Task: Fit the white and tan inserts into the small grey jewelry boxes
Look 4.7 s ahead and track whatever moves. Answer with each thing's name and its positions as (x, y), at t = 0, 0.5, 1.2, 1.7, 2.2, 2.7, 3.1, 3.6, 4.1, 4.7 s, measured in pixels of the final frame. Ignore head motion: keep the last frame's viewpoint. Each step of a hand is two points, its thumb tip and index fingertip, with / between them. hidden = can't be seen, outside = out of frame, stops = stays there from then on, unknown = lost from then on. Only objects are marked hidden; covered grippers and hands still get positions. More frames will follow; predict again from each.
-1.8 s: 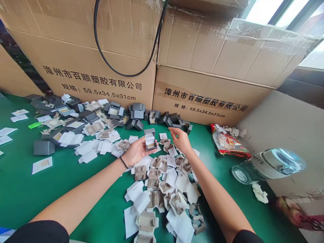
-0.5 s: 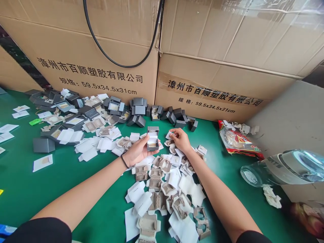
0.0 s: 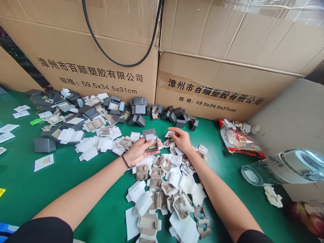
small grey jewelry box: (151, 141) (149, 141) (149, 143) (153, 142) (155, 141) (157, 140) (157, 141) (158, 141) (160, 144) (154, 142)
small flat white insert: (169, 134) (169, 134) (169, 128) (165, 133) (169, 131) (157, 139) (157, 140) (158, 140) (159, 143) (155, 138)
right hand: (170, 133)/(168, 130) (171, 136)/(171, 123) (171, 127)/(170, 125) (168, 133)/(167, 133) (173, 131)/(169, 127) (166, 136)/(160, 135) (164, 137)/(160, 137) (165, 136)/(160, 138) (165, 136)/(165, 133) (169, 128)/(165, 130)

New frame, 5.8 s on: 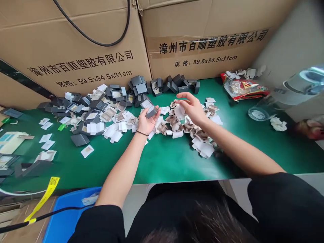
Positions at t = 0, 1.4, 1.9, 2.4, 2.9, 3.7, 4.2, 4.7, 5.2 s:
small grey jewelry box: (149, 109) (154, 111) (155, 110) (157, 109) (147, 107) (157, 110) (159, 110) (161, 108) (161, 108)
small flat white insert: (146, 105) (152, 104) (154, 104) (155, 103) (144, 102) hidden hidden hidden hidden
folded white and tan insert: hidden (179, 112) (176, 113) (175, 113) (163, 112) (174, 102) (168, 107) (168, 109) (165, 109)
left hand: (148, 108)/(154, 105) (151, 108)/(160, 108) (151, 107)/(159, 107) (154, 107)/(163, 107) (143, 105)/(150, 102) (162, 110)/(159, 104) (165, 113)/(163, 106) (166, 112)/(161, 102) (162, 109)/(159, 103)
right hand: (180, 100)/(176, 96) (179, 104)/(178, 101) (176, 105)/(172, 106) (176, 104)/(172, 102) (165, 120)/(162, 108) (173, 107)/(177, 94) (168, 114)/(168, 98) (168, 116)/(167, 102) (168, 114)/(167, 112)

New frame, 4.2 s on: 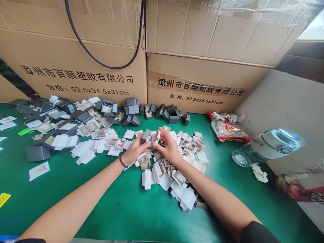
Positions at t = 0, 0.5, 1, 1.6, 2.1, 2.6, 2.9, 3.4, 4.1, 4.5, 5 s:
small grey jewelry box: (146, 138) (149, 137) (149, 136) (148, 136) (152, 138) (153, 137) (154, 138) (153, 138) (156, 140) (155, 139) (152, 138)
folded white and tan insert: (156, 137) (156, 138) (153, 138) (152, 139) (155, 140) (156, 141) (156, 143) (155, 144) (156, 144) (156, 145) (153, 140)
left hand: (151, 143)/(152, 134) (152, 142)/(150, 130) (150, 138)/(148, 129) (148, 137)/(149, 132) (152, 141)/(151, 133) (152, 141)/(152, 132) (152, 140)/(153, 132) (153, 140)/(152, 132) (153, 142)/(156, 135) (153, 141)/(154, 134) (151, 139)/(152, 132)
right hand: (154, 144)/(158, 128) (154, 146)/(157, 131) (154, 144)/(154, 142) (155, 144)/(152, 143) (155, 144)/(158, 141) (155, 145)/(156, 140) (155, 145)/(154, 142) (155, 146)/(153, 143) (155, 149)/(153, 151) (154, 147)/(153, 144) (152, 149)/(150, 146)

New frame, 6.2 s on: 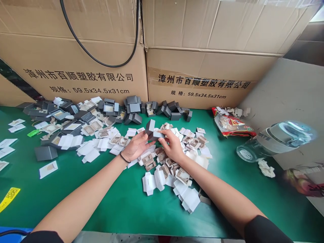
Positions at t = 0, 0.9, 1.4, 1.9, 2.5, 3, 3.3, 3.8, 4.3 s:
small grey jewelry box: (153, 131) (156, 131) (152, 133) (154, 135) (157, 142) (157, 140) (154, 139) (159, 147) (159, 150)
left hand: (149, 134)/(152, 131) (156, 139)/(156, 135) (147, 133)/(152, 130) (152, 138)/(154, 134) (155, 141)/(156, 139) (156, 141)/(155, 135) (158, 147)/(152, 128) (153, 149)/(165, 139) (147, 149)/(166, 140)
right hand: (160, 138)/(157, 134) (158, 139)/(157, 135) (157, 142)/(155, 138) (156, 142)/(157, 141) (159, 140)/(159, 139) (161, 139)/(162, 140) (161, 142)/(158, 138) (157, 145)/(157, 140) (157, 148)/(160, 152)

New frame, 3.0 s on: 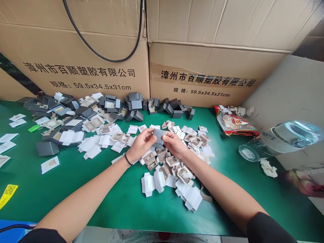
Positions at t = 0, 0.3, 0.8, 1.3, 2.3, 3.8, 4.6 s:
small grey jewelry box: (159, 138) (157, 136) (162, 144) (162, 148) (171, 125) (132, 102) (132, 99)
small grey jewelry box: (135, 101) (135, 101) (135, 101) (135, 101) (135, 101) hidden (138, 128)
left hand: (159, 139)/(157, 132) (161, 144)/(155, 126) (155, 147)/(168, 137) (149, 147)/(169, 138) (161, 133)/(173, 114) (139, 104)/(132, 96) (129, 120)/(145, 121)
right hand: (163, 136)/(165, 138) (164, 140)/(160, 135) (159, 142)/(159, 137) (159, 146)/(162, 149) (174, 133)/(169, 127) (165, 137)/(165, 129) (168, 135)/(164, 136)

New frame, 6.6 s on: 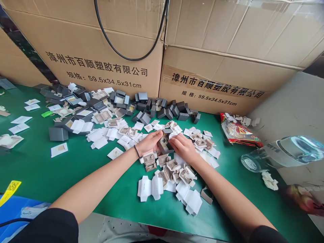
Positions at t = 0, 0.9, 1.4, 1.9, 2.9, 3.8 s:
small grey jewelry box: (166, 142) (168, 139) (167, 138) (165, 138) (165, 137) (164, 135)
small flat white insert: (174, 136) hidden hidden (164, 138) hidden (163, 138)
left hand: (162, 132)/(166, 135) (167, 137)/(171, 131) (166, 135)/(170, 130) (167, 142)/(169, 132) (165, 145)/(171, 129) (168, 144)/(169, 132)
right hand: (170, 143)/(167, 143) (167, 144)/(165, 147) (174, 146)/(163, 146) (171, 140)/(168, 135) (171, 138)/(170, 141) (165, 148)/(166, 146)

